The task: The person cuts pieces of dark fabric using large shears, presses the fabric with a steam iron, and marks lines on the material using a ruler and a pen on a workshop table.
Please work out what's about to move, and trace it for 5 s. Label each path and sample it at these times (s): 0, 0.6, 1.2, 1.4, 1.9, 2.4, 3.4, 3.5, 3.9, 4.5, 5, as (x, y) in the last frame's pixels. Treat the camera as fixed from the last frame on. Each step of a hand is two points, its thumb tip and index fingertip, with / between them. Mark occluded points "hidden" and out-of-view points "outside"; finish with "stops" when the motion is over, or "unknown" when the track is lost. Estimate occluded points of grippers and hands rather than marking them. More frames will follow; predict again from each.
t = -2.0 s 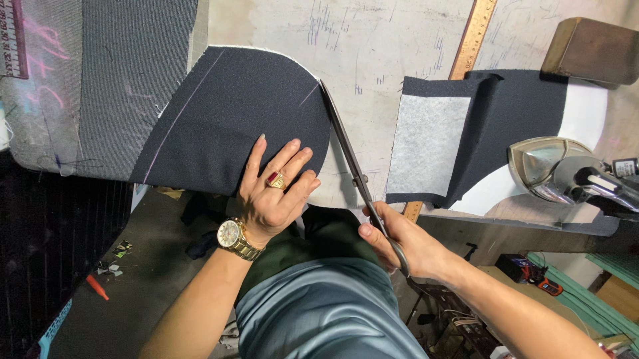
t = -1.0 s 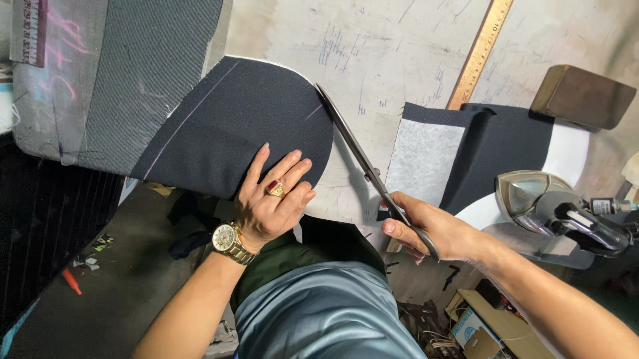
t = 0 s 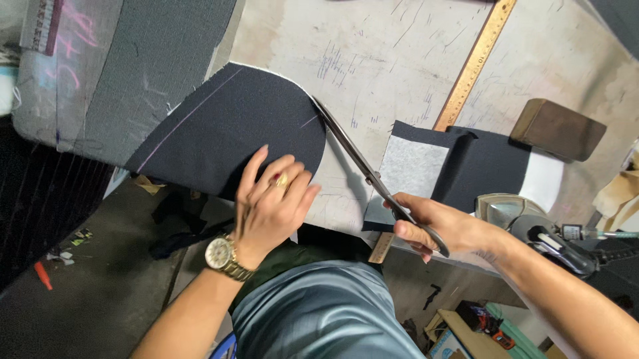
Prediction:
large metal shears: (373, 177) (387, 217) (336, 213) (336, 213) (335, 212) (363, 212) (350, 189) (352, 188) (354, 185) (357, 177) (359, 165)
dark fabric piece with curved white facing: (238, 130) (229, 150) (226, 148) (228, 147) (229, 147) (227, 151) stops
left hand: (323, 188)/(310, 174) (312, 174)/(307, 171) (311, 177)/(308, 172) (311, 177)/(310, 171) (312, 177)/(311, 171) (304, 170)/(307, 164) stops
right hand: (390, 227)/(392, 229) (410, 253)/(412, 256) (343, 258)/(343, 255) (339, 256)/(339, 252) (337, 256)/(338, 247) (387, 257)/(375, 238) (369, 231)/(366, 223) (373, 230)/(369, 222) (381, 226)/(379, 226) (383, 219)/(385, 213) (394, 210)/(397, 198)

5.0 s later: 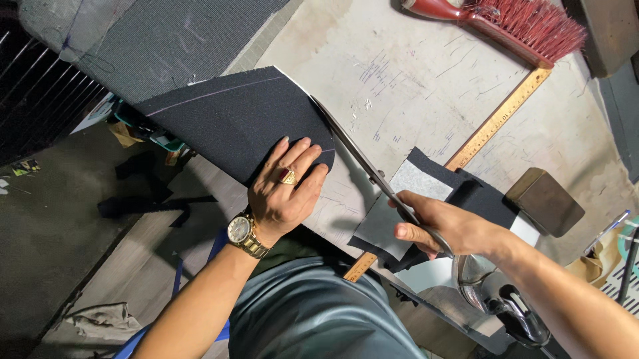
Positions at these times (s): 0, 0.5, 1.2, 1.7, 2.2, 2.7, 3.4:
large metal shears: (376, 177) (379, 174) (371, 155) (366, 141) (361, 133) (376, 133) (458, 48)
dark fabric piece with curved white facing: (245, 118) (243, 119) (240, 118) (236, 117) (235, 116) (234, 117) (322, 251)
left hand: (323, 168)/(325, 165) (322, 169)/(325, 166) (320, 170)/(325, 165) (310, 172)/(316, 164) (309, 173)/(315, 164) (304, 173)/(311, 166) (366, 144)/(366, 151)
right hand: (392, 231)/(393, 221) (395, 227)/(402, 221) (388, 212)/(393, 189) (388, 205)/(393, 184) (383, 197)/(396, 182) (391, 185)/(391, 169) (318, 258)/(313, 245)

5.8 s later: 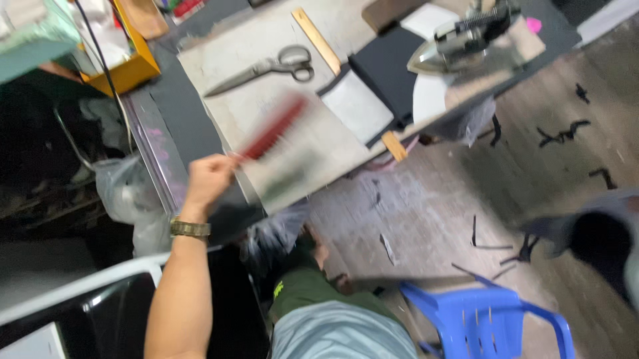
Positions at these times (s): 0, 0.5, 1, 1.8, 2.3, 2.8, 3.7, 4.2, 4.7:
large metal shears: (268, 68) (268, 68) (268, 68) (268, 68) (268, 68) (268, 68) (268, 68) (288, 80) (298, 98)
dark fabric piece with curved white facing: hidden (328, 78) (188, 44) (243, 114) (241, 121) (241, 121) (241, 121) (229, 100) (231, 141)
red hand brush: (272, 132) outside outside hidden hidden hidden hidden hidden hidden
steam iron: (461, 45) (461, 45) (461, 45) (445, 72) (435, 88) (436, 89) (436, 95) (461, 84) (461, 84)
left hand: (236, 163)/(238, 176) (151, 26)/outside (144, 58)/(151, 42) (308, 129)/(299, 121) (324, 121)/(319, 121) (387, 138)/(371, 125) (357, 178)/(353, 180) (265, 122)/(243, 110) (289, 183)/(273, 162)

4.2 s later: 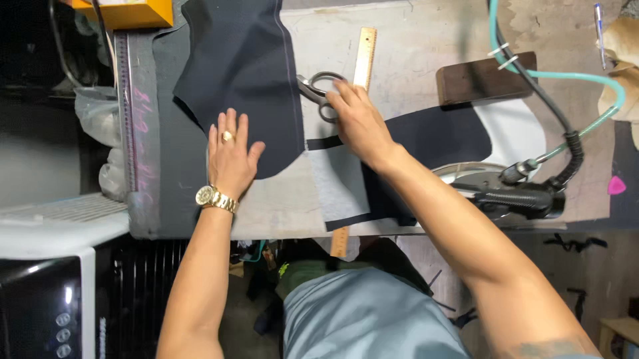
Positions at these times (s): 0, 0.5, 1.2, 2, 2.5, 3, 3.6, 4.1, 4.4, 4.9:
large metal shears: (318, 94) (319, 120) (292, 257) (296, 248) (294, 245) (295, 229) (294, 219) (284, 222) (324, 239) (344, 313)
dark fabric piece with curved white facing: (242, 85) (224, 133) (217, 146) (217, 160) (215, 159) (212, 157) (211, 155) (199, 139) stops
left hand: (263, 142)/(245, 117) (256, 218)/(250, 192) (268, 212)/(266, 200) (266, 208)/(272, 208) (267, 208)/(272, 208) (266, 208)/(271, 206) (265, 209)/(270, 207) (204, 191)/(211, 189) (285, 183)/(283, 145) (284, 265)/(290, 255)
right hand: (343, 116)/(330, 100) (330, 164)/(327, 149) (287, 292)/(289, 302) (279, 279)/(287, 285) (280, 280)/(287, 284) (279, 263)/(287, 261) (279, 257)/(288, 254) (286, 260)/(284, 263) (321, 290)/(321, 277) (342, 358)/(343, 332)

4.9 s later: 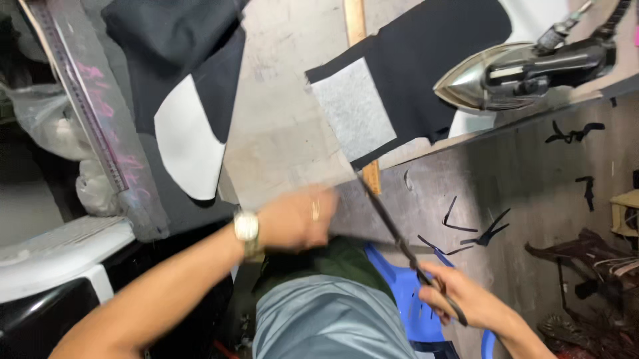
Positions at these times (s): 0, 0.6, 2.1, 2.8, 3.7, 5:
large metal shears: (404, 245) (419, 288) outside outside stops
dark fabric piece with curved white facing: (185, 85) (185, 85) (223, 27) (241, 38) (264, 45) (264, 45)
clear plastic ruler: (88, 105) (88, 105) (88, 105) (88, 105) (88, 105) (115, 95)
left hand: (324, 217)/(328, 204) (327, 265)/(332, 228) (236, 121)/(226, 126) (191, 21)/(190, 21) (186, 53)/(184, 32) (133, 135)/(122, 131)
right hand: (418, 291)/(404, 267) (420, 325)/(420, 304) outside (284, 42)/(289, 16) (271, 47)/(265, 25) (468, 175)/(464, 172)

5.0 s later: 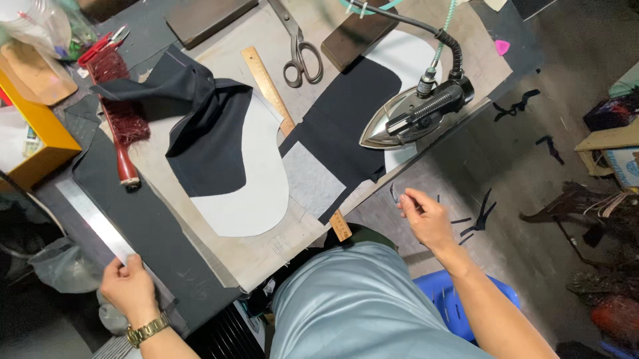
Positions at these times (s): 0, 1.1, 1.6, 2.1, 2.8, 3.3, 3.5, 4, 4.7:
clear plastic ruler: (110, 237) (225, 304) (224, 317) (190, 254) (189, 223) stops
blue ballpoint pen: hidden outside hidden hidden (228, 202) (212, 197) (213, 215) (209, 204) (206, 189)
left hand: (131, 258)/(122, 258) (245, 306)/(243, 306) (229, 317)/(228, 317) (199, 263)/(198, 261) (213, 235)/(193, 213) (207, 236)/(192, 214) stops
right hand: (402, 200)/(399, 197) outside unknown

